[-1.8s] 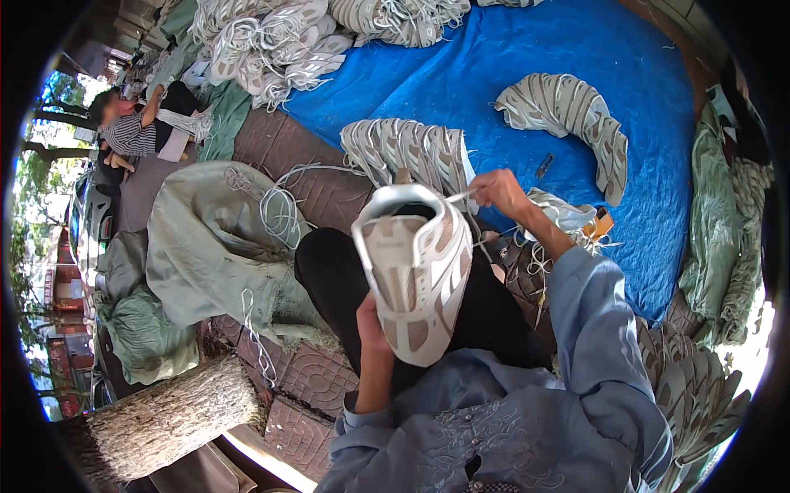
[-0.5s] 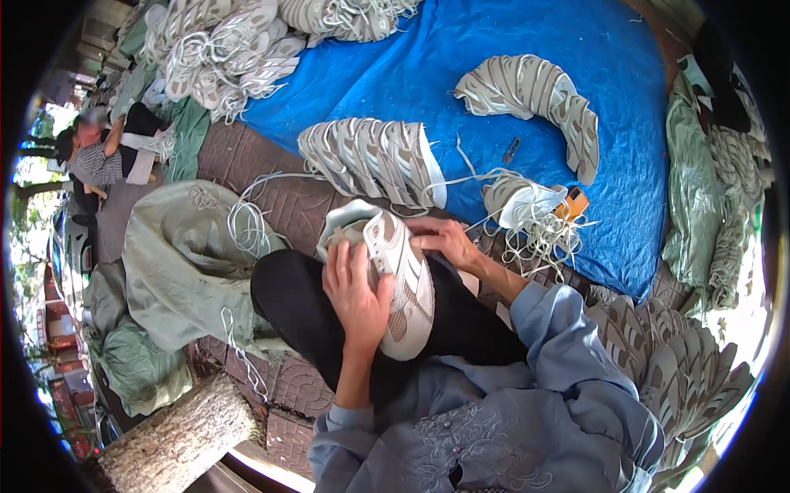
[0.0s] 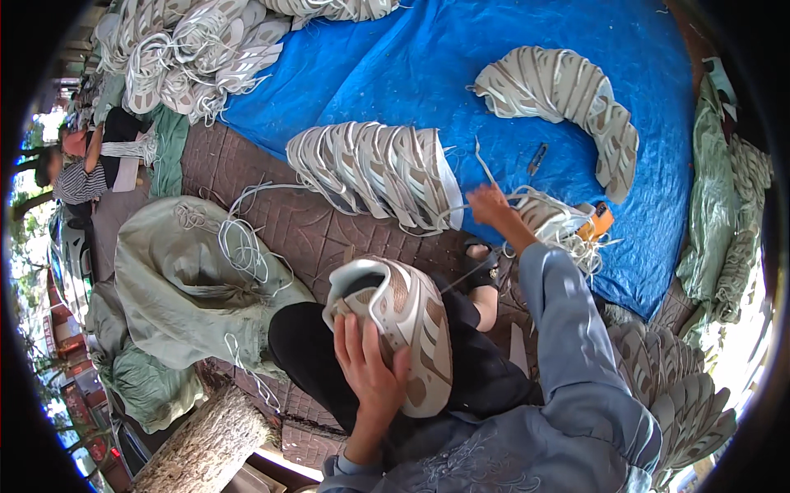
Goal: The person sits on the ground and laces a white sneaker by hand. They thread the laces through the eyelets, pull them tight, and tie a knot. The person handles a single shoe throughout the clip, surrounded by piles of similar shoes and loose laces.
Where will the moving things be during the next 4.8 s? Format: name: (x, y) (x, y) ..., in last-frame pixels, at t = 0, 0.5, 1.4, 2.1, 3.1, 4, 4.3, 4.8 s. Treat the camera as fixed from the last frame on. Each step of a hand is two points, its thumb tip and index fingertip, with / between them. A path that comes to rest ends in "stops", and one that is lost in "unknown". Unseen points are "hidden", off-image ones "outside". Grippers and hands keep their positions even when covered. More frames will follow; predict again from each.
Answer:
white and beige sneaker upper: (395, 330) (393, 338) (393, 338) (393, 338) (394, 339) (404, 324) (407, 318) (405, 316)
flat white shoelace: (485, 170) (478, 307) (435, 434) (398, 430) (391, 410) (399, 377) (408, 367) (405, 370)
left hand: (404, 345)/(367, 320) (480, 286)/(481, 266) (429, 396)/(449, 381) outside (433, 390)/(420, 379) unknown
right hand: (474, 209)/(475, 205) (498, 284)/(489, 265) (484, 370)/(462, 351) (434, 376)/(426, 368) (423, 361)/(421, 355) (429, 339)/(432, 337) (434, 331)/(435, 332) (431, 329)/(432, 328)

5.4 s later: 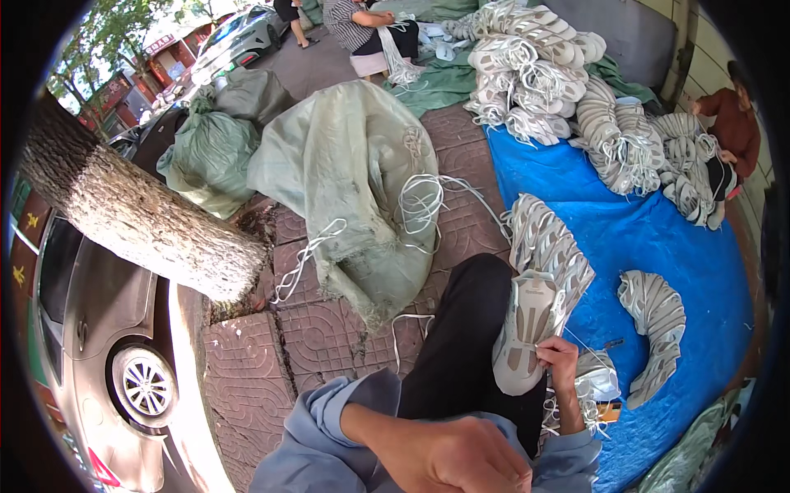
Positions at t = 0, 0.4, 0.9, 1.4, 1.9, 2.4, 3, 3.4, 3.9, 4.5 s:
white and beige sneaker upper: (527, 333) (527, 331) (531, 323) (529, 320) (529, 321) (528, 317) (525, 313) (528, 313) (527, 314) (532, 325)
flat white shoelace: (535, 348) (533, 346) (537, 346) (534, 346) (532, 348) (531, 345) (520, 343) (500, 346) (504, 330) (531, 342)
left hand: outside (528, 419)/(549, 397) (521, 390)/(539, 375) (523, 393)/(540, 376) (522, 396)/(540, 379) (522, 396)/(539, 378) (519, 395)/(536, 378) (517, 397)/(532, 387) (523, 395)/(541, 380) (509, 352)/(519, 339)
right hand: (538, 349)/(538, 350) (540, 349)/(538, 351) (543, 347)/(546, 349) (539, 349)/(544, 351) (537, 352)/(540, 350) (539, 346)/(540, 347) (526, 345)/(526, 343) (509, 354)/(514, 349) (515, 339)/(516, 336) (542, 350)/(540, 343)

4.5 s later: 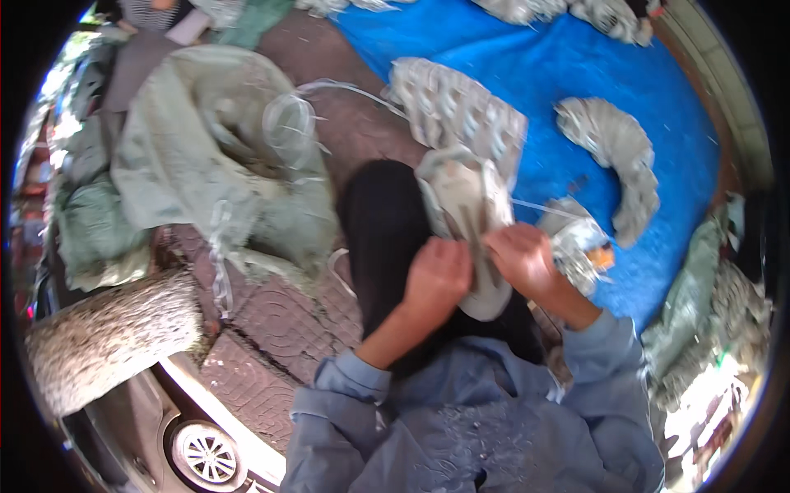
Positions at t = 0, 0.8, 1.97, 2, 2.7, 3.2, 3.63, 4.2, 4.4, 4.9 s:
flat white shoelace: (478, 246) (470, 232) (468, 241) (468, 241) (480, 239) (473, 244) (485, 255) (485, 248) (472, 252) (470, 249)
left hand: (457, 269)/(461, 249) (460, 254)/(462, 241) (456, 264)/(460, 250) (456, 264)/(459, 250) (463, 253)/(462, 244) (458, 253)/(453, 248) (471, 248)/(459, 248) (471, 248)/(463, 250) (459, 249)/(451, 255) (440, 251)/(438, 251)
right hand: (497, 250)/(490, 244) (480, 237)/(474, 231) (478, 242)/(481, 244) (475, 243)/(478, 244) (479, 245)/(485, 240) (473, 247)/(473, 247) (483, 247)/(485, 247) (485, 236)/(485, 235) stops

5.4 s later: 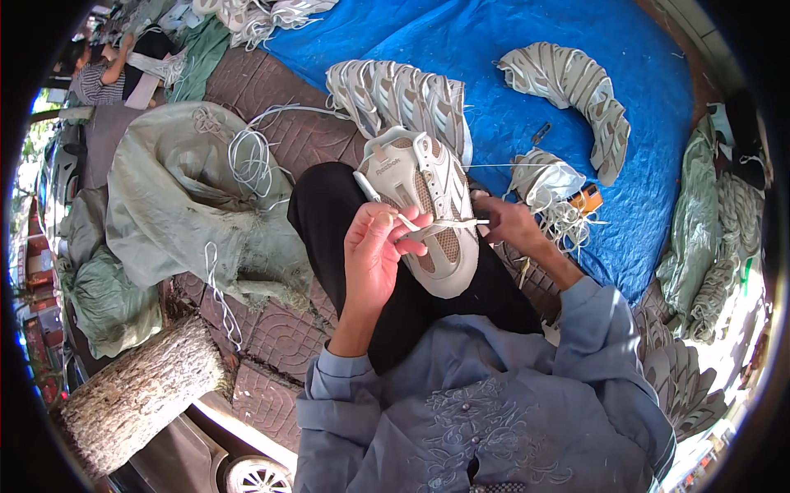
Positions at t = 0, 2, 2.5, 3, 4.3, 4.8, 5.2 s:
flat white shoelace: (442, 226) outside (449, 458) (401, 356) (410, 232) (408, 241) (417, 240)

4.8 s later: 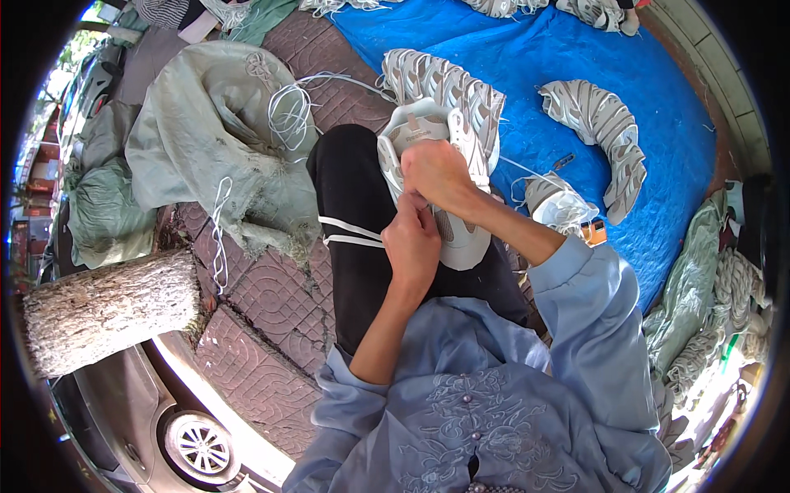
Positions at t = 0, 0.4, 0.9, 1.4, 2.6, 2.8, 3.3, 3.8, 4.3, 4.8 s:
left hand: (423, 208)/(420, 207) (431, 209)/(427, 209) (409, 211)/(403, 208) (425, 213)/(421, 189) (422, 222)/(413, 220) (421, 217)/(411, 218) (425, 216)/(416, 217) (423, 212)/(414, 212) (432, 204)/(425, 195) (253, 135)/(279, 125)
right hand: (413, 178)/(416, 173) (433, 197)/(429, 189) (405, 193)/(407, 199) (443, 187)/(430, 180) (433, 202)/(436, 201) (437, 199)/(439, 200) (438, 205)/(441, 201) (434, 205)/(430, 199) (433, 171)/(429, 167) (476, 235)/(469, 218)

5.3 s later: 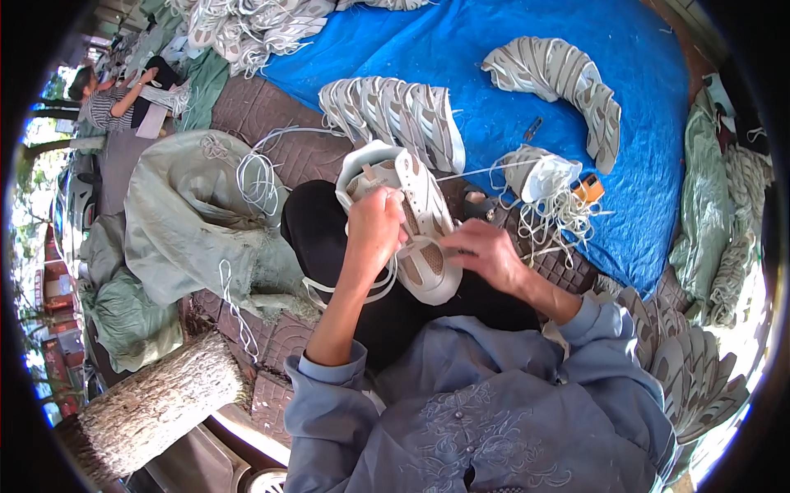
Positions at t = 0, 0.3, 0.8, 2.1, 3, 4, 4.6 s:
flat white shoelace: (405, 249) (428, 232) (423, 241) (406, 244) (393, 258) stops
left hand: (396, 198)/(406, 200) (421, 207)/(424, 207) (426, 245)/(438, 235) (424, 242)/(420, 229) (381, 288)/(383, 284) (381, 289)/(385, 288) (411, 298)/(409, 295)
right hand: (453, 260)/(446, 240) (472, 234)/(464, 224) (451, 263)/(444, 263) (427, 257)/(403, 214) outside (473, 399)/(472, 380) (421, 301)/(421, 289)

